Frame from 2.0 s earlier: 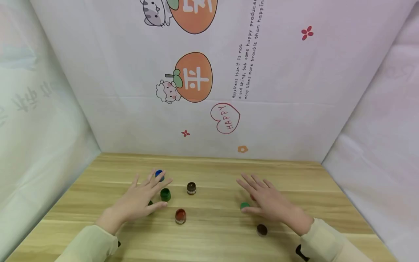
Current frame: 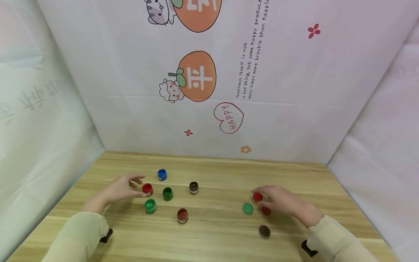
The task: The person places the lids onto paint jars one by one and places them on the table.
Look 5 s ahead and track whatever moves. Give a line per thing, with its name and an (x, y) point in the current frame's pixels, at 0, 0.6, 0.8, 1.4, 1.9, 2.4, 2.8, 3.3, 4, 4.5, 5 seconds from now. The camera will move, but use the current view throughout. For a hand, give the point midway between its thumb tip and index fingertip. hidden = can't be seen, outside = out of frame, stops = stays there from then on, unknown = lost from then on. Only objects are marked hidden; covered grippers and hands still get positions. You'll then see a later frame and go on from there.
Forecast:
red paint jar: (148, 190) (148, 189) (148, 189) (147, 190) (146, 185) (155, 181) (164, 179) (177, 177) (200, 180) (208, 184) (209, 186)
red jar lid: (258, 196) (257, 196) (258, 196) (259, 195) (261, 192) (260, 184) (257, 177) (246, 178) (229, 177) (217, 178) (213, 181)
left hand: (150, 185) (154, 190) (154, 191) (153, 193) (153, 188) (162, 183) (170, 182) (184, 180) (206, 183) (215, 186) (215, 189)
right hand: (260, 197) (259, 198) (260, 198) (262, 198) (261, 194) (260, 187) (258, 180) (247, 181) (231, 182) (218, 183) (216, 187)

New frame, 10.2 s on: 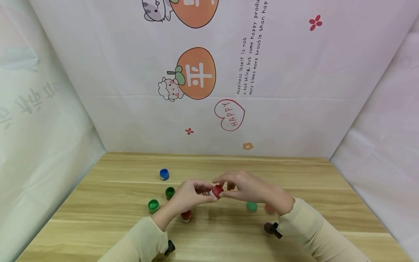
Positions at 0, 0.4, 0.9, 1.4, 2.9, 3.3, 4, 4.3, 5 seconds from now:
red paint jar: (215, 193) (214, 193) (214, 191) (214, 191) (215, 191) (213, 191) (213, 187) (213, 186) (229, 184)
red jar lid: (218, 190) (217, 189) (217, 189) (216, 187) (217, 187) (216, 188) (216, 185) (217, 183) (232, 180)
left hand: (220, 195) (220, 194) (218, 191) (219, 192) (219, 193) (217, 191) (218, 188) (218, 186) (200, 180)
right hand: (220, 191) (219, 189) (219, 192) (217, 189) (217, 188) (218, 190) (218, 186) (219, 184) (232, 181)

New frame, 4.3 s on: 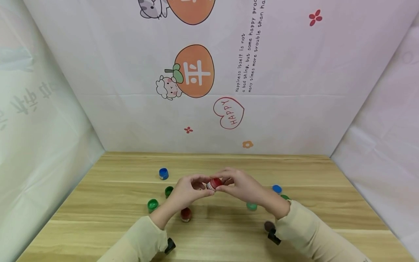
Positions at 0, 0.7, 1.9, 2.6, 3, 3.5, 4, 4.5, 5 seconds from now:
red paint jar: (213, 185) (228, 183) (250, 186) stops
red jar lid: (216, 182) (231, 179) (251, 183) stops
light green paint jar: (153, 205) (153, 205) (153, 205) (153, 206) (153, 206) (155, 204) (160, 198) (172, 194) (184, 189)
left hand: (217, 186) (199, 179) (163, 192) (162, 207) (159, 208) (161, 206) (168, 201) (179, 194) (191, 191)
right hand: (218, 183) (232, 180) (252, 183) (252, 184) (252, 185) (254, 183) (256, 189) (253, 202) (253, 207)

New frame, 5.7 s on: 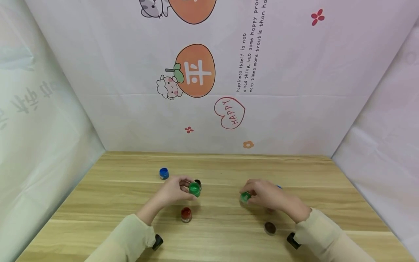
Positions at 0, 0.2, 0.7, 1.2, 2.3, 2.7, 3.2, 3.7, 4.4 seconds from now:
light green paint jar: (194, 190) (197, 190) (203, 193) (206, 194) (209, 195) stops
light green jar lid: (245, 196) (240, 192) (224, 188) (215, 187) (212, 191) stops
left hand: (200, 192) (201, 192) (207, 195) (211, 196) (214, 196) stops
right hand: (247, 197) (242, 194) (225, 191) (217, 190) (214, 194) (212, 191) (216, 193) stops

